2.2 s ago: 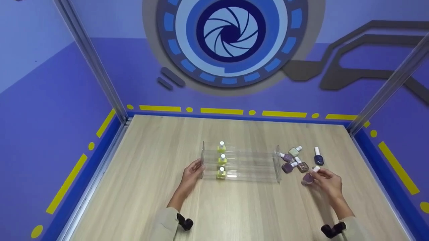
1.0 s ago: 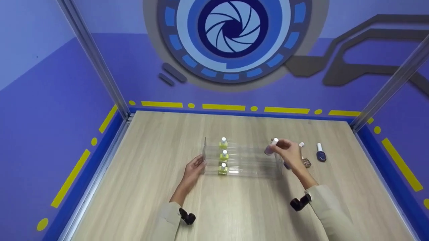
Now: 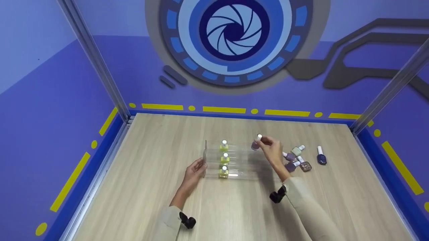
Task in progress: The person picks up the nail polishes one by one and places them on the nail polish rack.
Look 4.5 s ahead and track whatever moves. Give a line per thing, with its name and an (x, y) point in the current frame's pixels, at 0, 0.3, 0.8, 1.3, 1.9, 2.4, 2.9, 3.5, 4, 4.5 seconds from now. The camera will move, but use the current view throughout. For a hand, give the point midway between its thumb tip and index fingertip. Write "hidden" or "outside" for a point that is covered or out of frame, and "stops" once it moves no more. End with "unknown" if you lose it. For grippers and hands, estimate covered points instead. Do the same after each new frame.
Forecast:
mauve nail polish bottle: (256, 143) (250, 145) stops
navy nail polish bottle: (321, 157) (321, 157) (321, 157) (321, 157) (321, 157) (321, 157) (322, 156) (320, 161) (322, 164) (325, 167)
right hand: (259, 141) (253, 144) (249, 147) (261, 143) (309, 144) (331, 151) (326, 159) (323, 165) (321, 167) (327, 167)

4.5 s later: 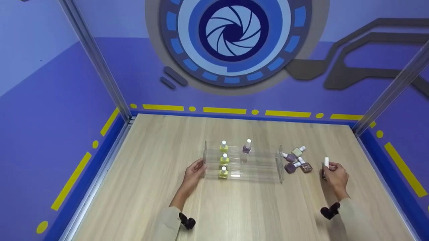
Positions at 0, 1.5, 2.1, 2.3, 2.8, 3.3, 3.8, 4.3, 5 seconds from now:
navy nail polish bottle: (326, 168) (303, 156) (281, 156) (276, 156) (262, 156) (252, 156) (249, 159) stops
right hand: (328, 168) (306, 155) (284, 155) (280, 156) (264, 156) (255, 156) (252, 160) (250, 161) (277, 145)

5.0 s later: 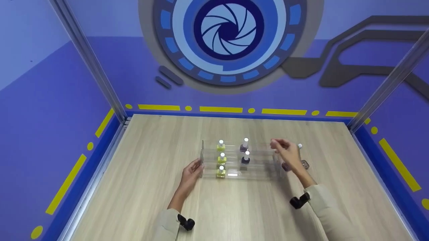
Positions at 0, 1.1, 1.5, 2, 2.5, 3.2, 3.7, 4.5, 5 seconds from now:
mauve nail polish bottle: hidden hidden (286, 155) (288, 152) (292, 152) (293, 151) (292, 150) (273, 155) (261, 163)
right hand: (274, 143) (285, 152) (284, 154) (288, 151) (295, 150) (298, 149) (296, 146) (276, 153) (263, 162)

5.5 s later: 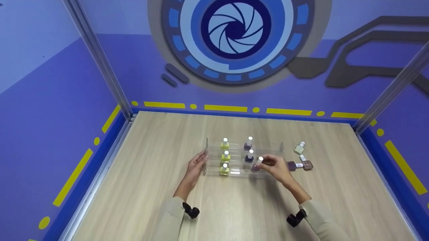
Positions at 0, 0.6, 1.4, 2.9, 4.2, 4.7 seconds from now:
mauve nail polish bottle: (257, 166) (253, 167) (247, 171) stops
right hand: (261, 165) (256, 168) (249, 170) (310, 154) (306, 163) (308, 164)

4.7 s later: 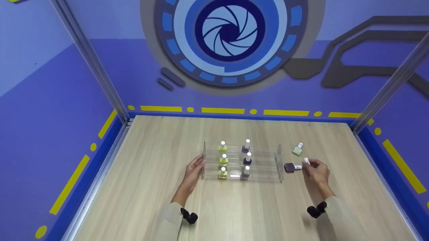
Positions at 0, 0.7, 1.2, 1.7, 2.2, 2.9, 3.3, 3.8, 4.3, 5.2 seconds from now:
brown glitter nail polish bottle: (308, 166) (308, 165) (304, 162) (296, 157) (289, 153) (278, 147) (274, 145) (271, 149) stops
right hand: (307, 165) (310, 163) (307, 159) (300, 155) (292, 152) (282, 146) (276, 145) (274, 148) (273, 149) (307, 160)

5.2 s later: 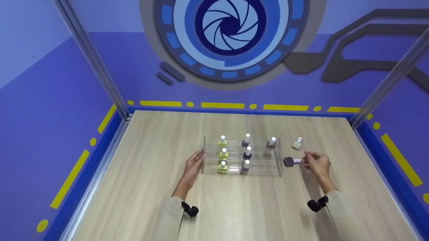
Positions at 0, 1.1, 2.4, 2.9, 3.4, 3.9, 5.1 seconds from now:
dark purple nail polish bottle: (290, 161) (290, 161) (294, 163) (296, 157) (291, 150) (288, 150) (273, 153)
right hand: (307, 154) (295, 164) (297, 159) (298, 154) (295, 146) (292, 146) (276, 152)

